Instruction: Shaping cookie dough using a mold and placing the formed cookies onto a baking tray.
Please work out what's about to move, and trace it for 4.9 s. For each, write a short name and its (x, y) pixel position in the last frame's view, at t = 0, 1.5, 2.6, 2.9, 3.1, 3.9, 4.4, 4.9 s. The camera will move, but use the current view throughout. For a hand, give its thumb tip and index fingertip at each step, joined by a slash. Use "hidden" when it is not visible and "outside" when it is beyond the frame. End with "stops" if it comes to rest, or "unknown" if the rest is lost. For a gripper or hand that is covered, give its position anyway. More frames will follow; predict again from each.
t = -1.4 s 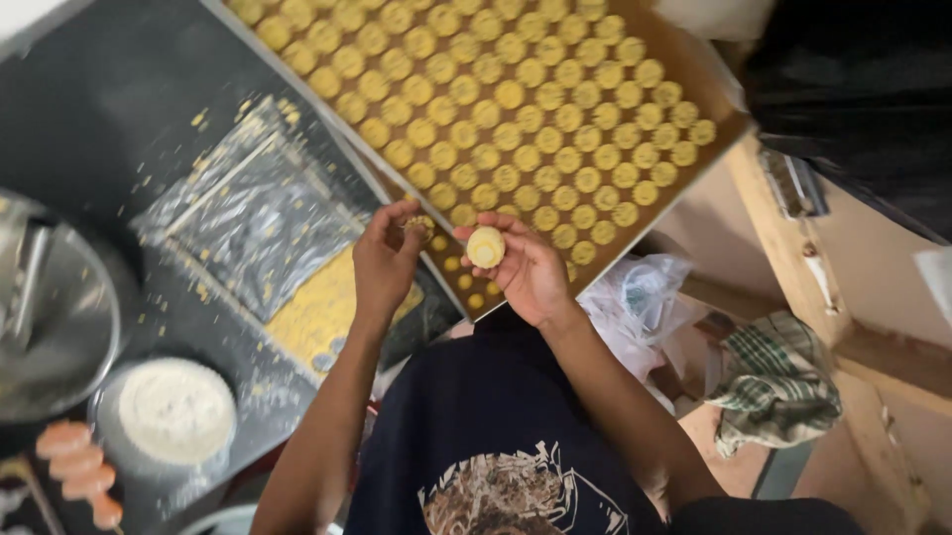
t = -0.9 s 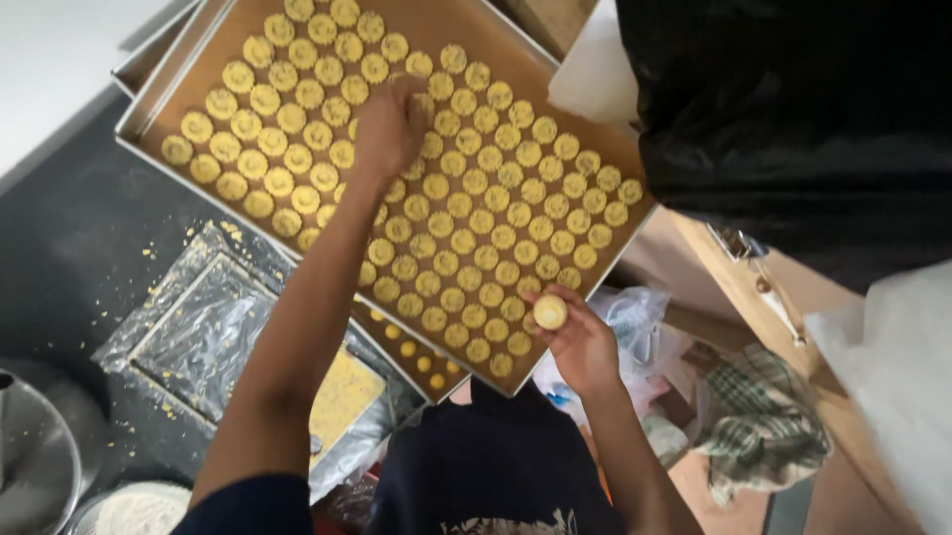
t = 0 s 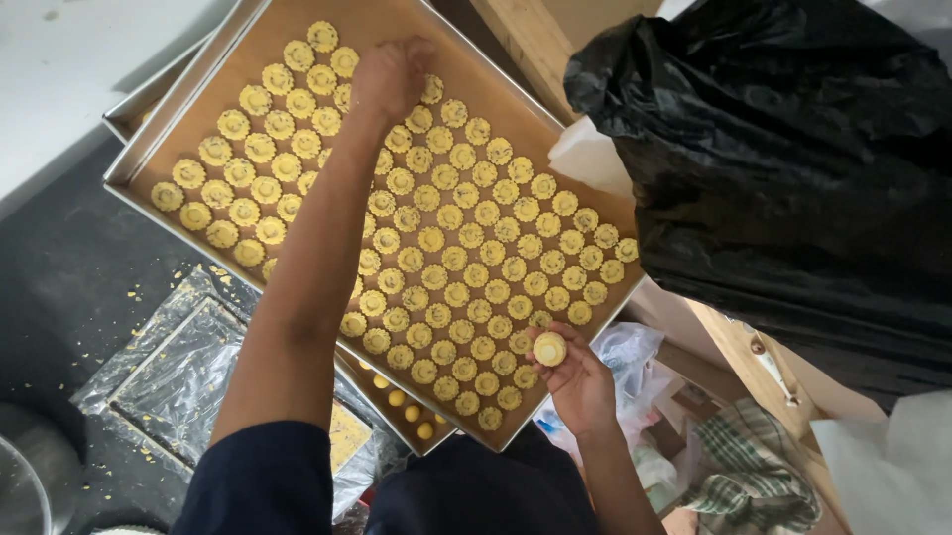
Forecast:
small cream cookie mold: (549, 349) (334, 448) (302, 499) (304, 496) (307, 492) (306, 492) (308, 488) (313, 485)
left hand: (417, 72)/(429, 48) (317, 463)/(322, 434) outside/(249, 532) outside/(254, 523) (277, 525)/(268, 510) (309, 505)/(294, 491) (314, 502)/(297, 485) (317, 478)/(305, 470)
right hand: (574, 341)/(552, 324) (347, 434)/(321, 429) (319, 506)/(286, 498) (324, 500)/(287, 491) stops

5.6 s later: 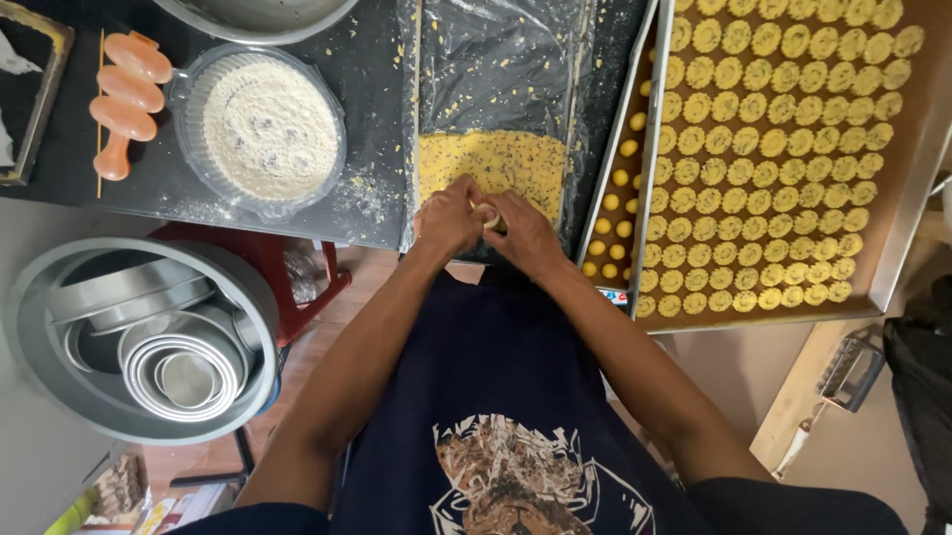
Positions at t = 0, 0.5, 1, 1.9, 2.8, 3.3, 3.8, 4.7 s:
small cream cookie mold: (485, 217) (480, 217) (509, 204) (548, 206) (563, 191) stops
round yellow speckled cookie: hidden hidden hidden (532, 209) (542, 191) stops
left hand: (492, 215)/(472, 203) (473, 217)/(464, 201) (486, 243)/(469, 187) (553, 231)/(546, 186) (550, 217)/(552, 189) (543, 207)/(545, 169) (542, 202)/(539, 172) (545, 212)/(542, 176)
right hand: (484, 231)/(483, 200) (477, 231)/(488, 205) (511, 207)/(509, 191) (563, 203)/(572, 200) (565, 199)/(576, 185) (557, 195)/(573, 177) (560, 196)/(577, 164) (564, 190)/(564, 158)

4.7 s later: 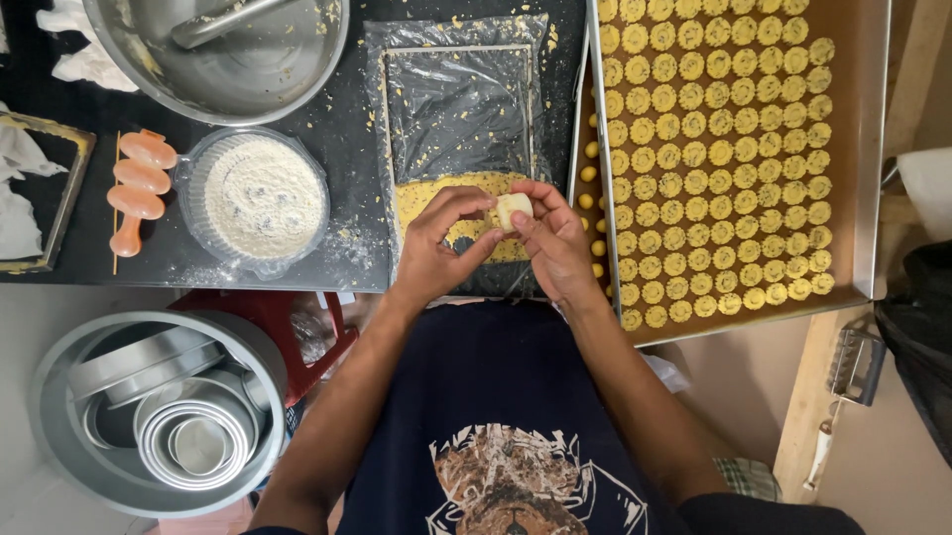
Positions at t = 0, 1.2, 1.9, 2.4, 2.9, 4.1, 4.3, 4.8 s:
small cream cookie mold: (515, 211) (507, 210) (522, 206) (648, 256) (708, 296) (727, 276) (724, 268) (636, 229)
round yellow speckled cookie: (495, 213) (486, 211) (474, 203) (629, 154) (889, 14) hidden hidden hidden
left hand: (501, 234)/(492, 202) (493, 236)/(484, 195) (455, 211)/(460, 173) (595, 159)/(598, 142) (808, 25)/(828, 11) (815, 8)/(801, 4) outside (535, 80)/(544, 58)
right hand: (518, 214)/(516, 187) (509, 223)/(513, 186) (526, 215)/(531, 183) (654, 267)/(661, 246) (718, 307)/(720, 292) (741, 283)/(738, 270) (741, 277)/(734, 262) (656, 234)/(649, 211)

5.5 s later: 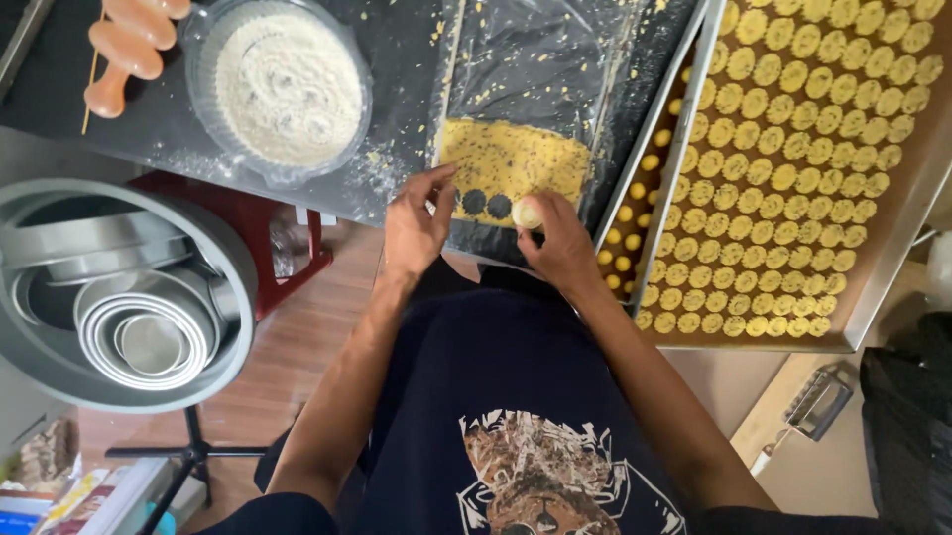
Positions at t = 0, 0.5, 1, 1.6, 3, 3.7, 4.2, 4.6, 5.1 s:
small cream cookie mold: (528, 214) (530, 218) (529, 217) (529, 216) (523, 208) (526, 209) (542, 213) (536, 192) (535, 185)
left hand: (449, 188)/(447, 167) (447, 189)/(447, 168) (464, 187)/(465, 164) (502, 207)/(505, 195) (539, 219)/(515, 197) (530, 213)/(516, 193) (480, 198)/(470, 174) (540, 232)/(533, 155) (535, 213)/(534, 158)
right hand: (520, 229)/(527, 199) (519, 233)/(529, 201) (519, 234)/(528, 202) (520, 233)/(529, 200) (519, 234)/(522, 191) (522, 233)/(528, 197) (527, 228)/(535, 198) (561, 195)/(552, 172) (564, 187)/(555, 174)

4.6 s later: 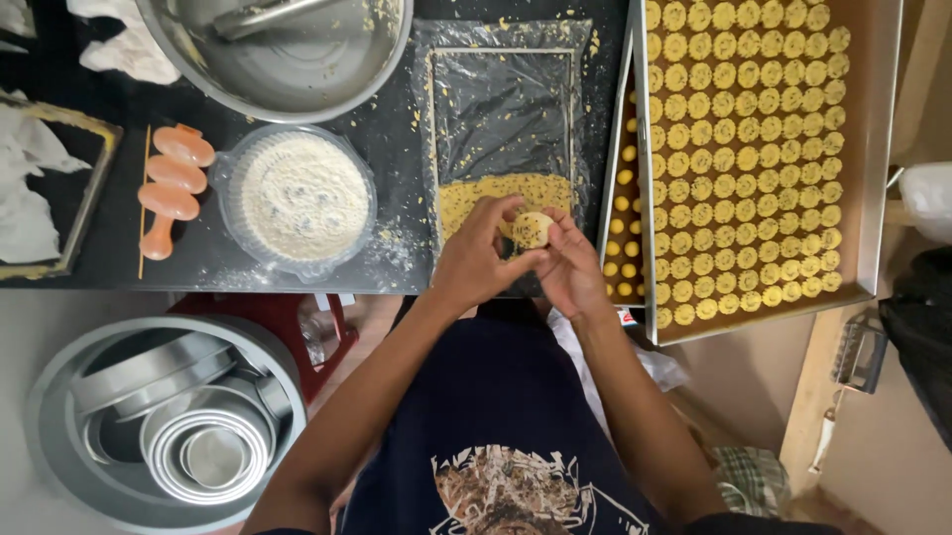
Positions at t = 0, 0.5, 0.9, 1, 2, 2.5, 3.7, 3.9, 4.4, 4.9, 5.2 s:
small cream cookie mold: (533, 229) (529, 223) (564, 216) (572, 215) (610, 207) (599, 209) (598, 218) (598, 218) (598, 219) (612, 216) (649, 230)
round yellow speckled cookie: (525, 232) (521, 223) (553, 219) (562, 219) (614, 209) (601, 211) (599, 221) (601, 221) (595, 221) (573, 211) (611, 200)
left hand: (545, 261)/(522, 199) (536, 247)/(523, 202) (565, 243)/(566, 192) (571, 241)/(574, 189) (603, 232)/(605, 202) (589, 229)/(587, 202) (585, 240)/(583, 213) (585, 241)/(581, 215) (577, 240)/(573, 201) (538, 211)/(547, 177) (585, 199)/(584, 172)
right hand: (555, 226)/(541, 208) (555, 219)/(544, 210) (580, 215)/(581, 218) (585, 214)/(585, 215) (616, 209)/(615, 205) (599, 214)/(606, 206) (603, 220)/(600, 204) (605, 221)/(602, 205) (607, 225)/(612, 202) (635, 217)/(628, 199) (672, 234)/(667, 219)

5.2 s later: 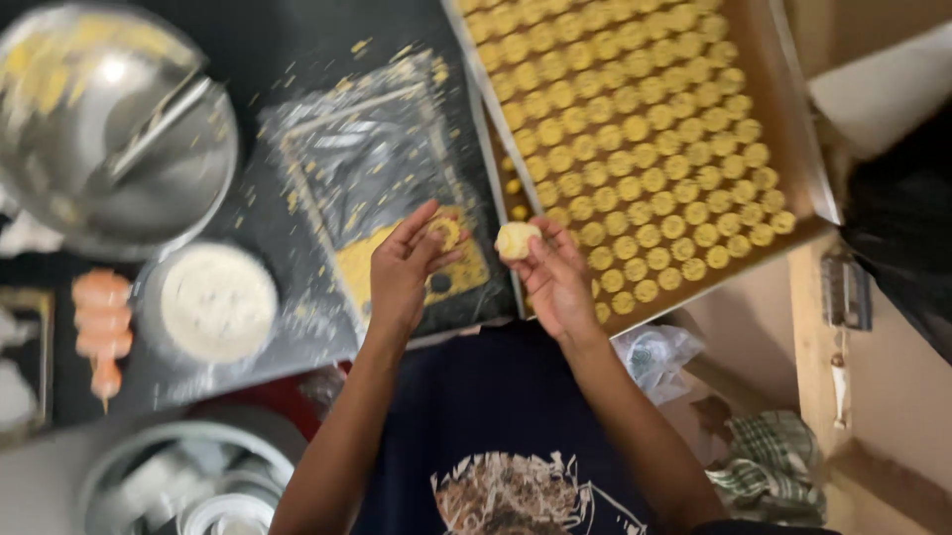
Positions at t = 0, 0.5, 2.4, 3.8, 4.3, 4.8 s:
small cream cookie mold: (516, 241) (619, 249) (656, 218) (450, 282) stops
round yellow speckled cookie: (445, 232) (583, 103) hidden (586, 1) stops
left hand: (437, 232)/(436, 203) (579, 107)/(577, 89) outside (366, 292)/(362, 278) (384, 292)/(382, 278) (404, 295)/(400, 281)
right hand: (537, 239)/(534, 223) (641, 253)/(638, 238) (688, 217)/(668, 209) (450, 297)/(440, 271) (462, 302)/(437, 272) (457, 299)/(443, 272)

